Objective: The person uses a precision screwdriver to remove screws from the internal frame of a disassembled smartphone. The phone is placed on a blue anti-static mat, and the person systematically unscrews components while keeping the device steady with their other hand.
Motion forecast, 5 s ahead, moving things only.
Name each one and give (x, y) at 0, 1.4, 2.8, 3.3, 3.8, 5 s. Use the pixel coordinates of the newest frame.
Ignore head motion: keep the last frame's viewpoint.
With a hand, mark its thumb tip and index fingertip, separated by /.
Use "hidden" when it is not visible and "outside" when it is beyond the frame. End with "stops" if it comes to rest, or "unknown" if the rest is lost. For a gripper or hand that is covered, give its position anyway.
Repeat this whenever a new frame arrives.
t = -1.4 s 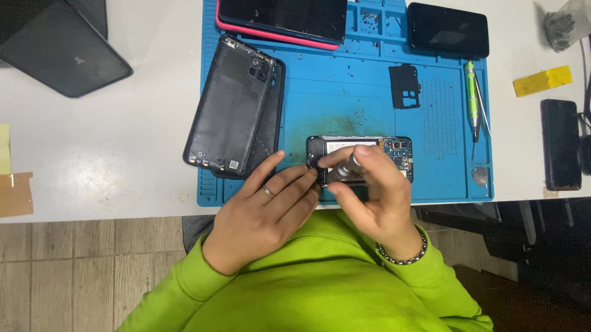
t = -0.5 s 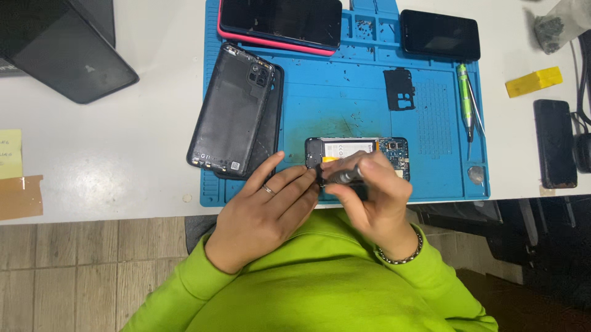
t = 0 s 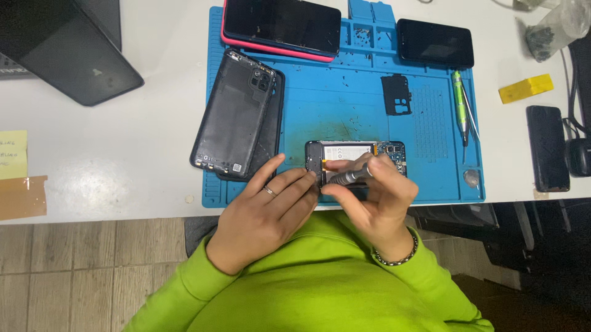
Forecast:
silver precision screwdriver: (349, 176) (345, 189) (358, 173) (398, 137) (374, 96) (410, 75)
left hand: (316, 203)/(316, 192) (314, 203)/(314, 192) (312, 203)/(315, 190) (317, 201)/(313, 194) (308, 130)/(313, 122) (310, 152)/(313, 146)
right hand: (324, 190)/(373, 165) (337, 197)/(358, 188) (339, 184)/(387, 158) (372, 140)/(445, 109) (355, 105)/(387, 70) (390, 86)/(440, 42)

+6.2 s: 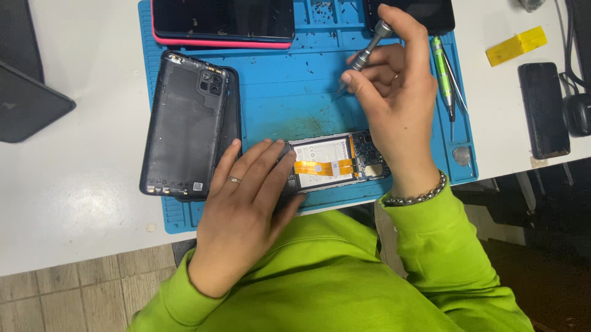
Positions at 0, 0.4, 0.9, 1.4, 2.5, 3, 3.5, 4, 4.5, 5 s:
silver precision screwdriver: (363, 57) (361, 60) (371, 74) (336, 179) (324, 181) (312, 189) (308, 193) (301, 195) (303, 187) (302, 192)
left hand: (302, 191)/(293, 157) (302, 192)/(293, 156) (301, 191)/(286, 149) (297, 192)/(284, 163) (293, 193)/(283, 164) (291, 194)/(280, 163) (285, 195)/(278, 164) (284, 195)/(277, 167) (285, 196)/(277, 166) (287, 199)/(280, 164)
right hand: (346, 74)/(384, 15) (342, 76)/(380, 16) (352, 91)/(396, 30) (332, 189)/(375, 148) (315, 197)/(346, 158) (314, 203)/(333, 169) (310, 209)/(327, 178) (314, 203)/(320, 177) (294, 201)/(315, 166) (290, 206)/(312, 184)

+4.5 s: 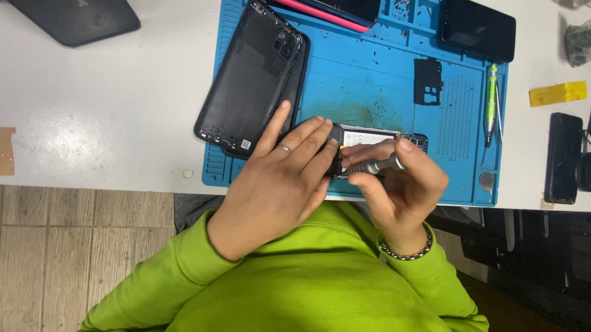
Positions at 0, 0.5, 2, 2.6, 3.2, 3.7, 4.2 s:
silver precision screwdriver: (371, 166) (372, 171) (489, 155) (476, 147) (472, 148) (464, 145) (464, 137)
left hand: (333, 174)/(333, 143) (332, 178)/(335, 142) (330, 177)/(338, 168) (342, 202)/(338, 178) (344, 177)/(346, 156) (343, 177)/(339, 161) (354, 171)/(341, 158)
right hand: (349, 180)/(399, 147) (347, 183)/(395, 163) (453, 149)/(550, 149) (452, 144)/(532, 129) (448, 147)/(528, 129) (436, 145)/(515, 128) (444, 140)/(521, 121)

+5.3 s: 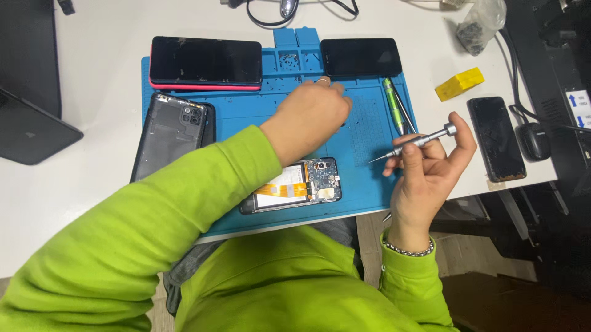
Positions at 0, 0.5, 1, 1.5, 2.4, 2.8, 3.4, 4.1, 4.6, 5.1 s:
silver precision screwdriver: (416, 143) (416, 142) (413, 143) (412, 144) (409, 141) (360, 177) (344, 180) (339, 178) (342, 176) (331, 190)
small black motherboard cover plate: hidden (331, 177) (325, 183) (326, 184) (332, 188) (320, 179) (323, 179) (323, 187) (324, 181) (318, 175)
left hand: (334, 134)/(337, 109) (326, 152)/(330, 165) (312, 157)/(323, 163) (318, 167)/(319, 163) (315, 177)/(321, 167) (317, 201)/(312, 145) (321, 204)/(311, 156) (314, 199)/(307, 171) (318, 205)/(319, 179) (331, 216)/(317, 173)
right hand: (411, 138)/(454, 119) (410, 137)/(453, 119) (408, 137)/(449, 121) (407, 138)/(450, 120) (405, 136)/(450, 117) (336, 185)/(338, 151) (323, 200)/(324, 157) (323, 197)/(327, 163) (331, 183)/(337, 176) (333, 186)/(317, 165)

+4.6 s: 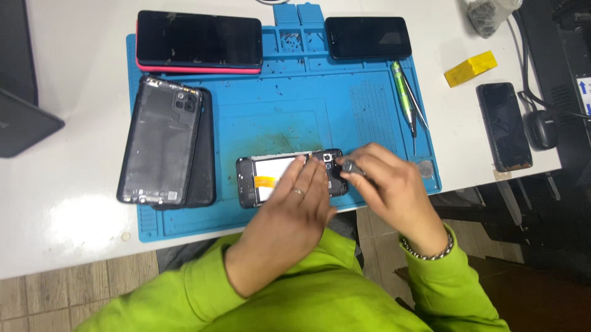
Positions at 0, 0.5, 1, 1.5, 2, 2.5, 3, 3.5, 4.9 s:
silver precision screwdriver: (354, 170) (341, 186) (342, 183) (382, 187) (441, 124) (409, 89) (377, 68) (364, 77) (310, 76)
small black motherboard cover plate: (334, 175) (328, 167) (328, 164) (338, 168) stops
left hand: (329, 202)/(329, 174) (343, 213)/(328, 168) (325, 198)/(327, 180) (332, 194)/(325, 187) (328, 190)/(326, 180) (338, 197)/(336, 185) (339, 190)/(345, 174) (337, 192)/(344, 176) (335, 191)/(340, 177)
right hand: (342, 177)/(348, 170) (343, 181)/(327, 158) (346, 175)/(329, 158) (376, 177)/(356, 167) (426, 144)/(424, 111) (393, 110)/(458, 30) (358, 89)/(391, 30) (351, 92)/(370, 59) (306, 96)/(319, 44)

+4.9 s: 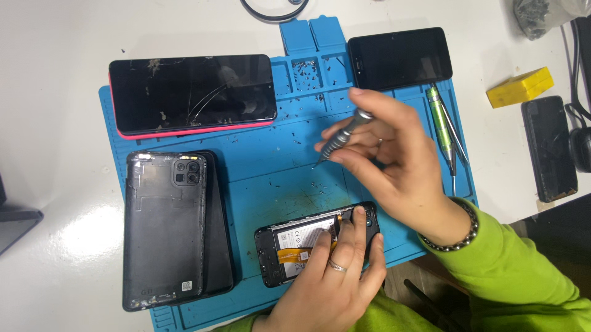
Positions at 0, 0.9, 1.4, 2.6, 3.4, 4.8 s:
silver precision screwdriver: (340, 138) (429, 183) (423, 181) (414, 205) (408, 205) (419, 173)
small black motherboard cover plate: (370, 228) (369, 223) (369, 222) (372, 223) (372, 227) (362, 216)
right hand: (334, 159)/(353, 100) (425, 197)/(471, 156) (418, 197)/(464, 153) (385, 221)/(447, 187) (406, 219)/(442, 198) (412, 184)/(471, 132)

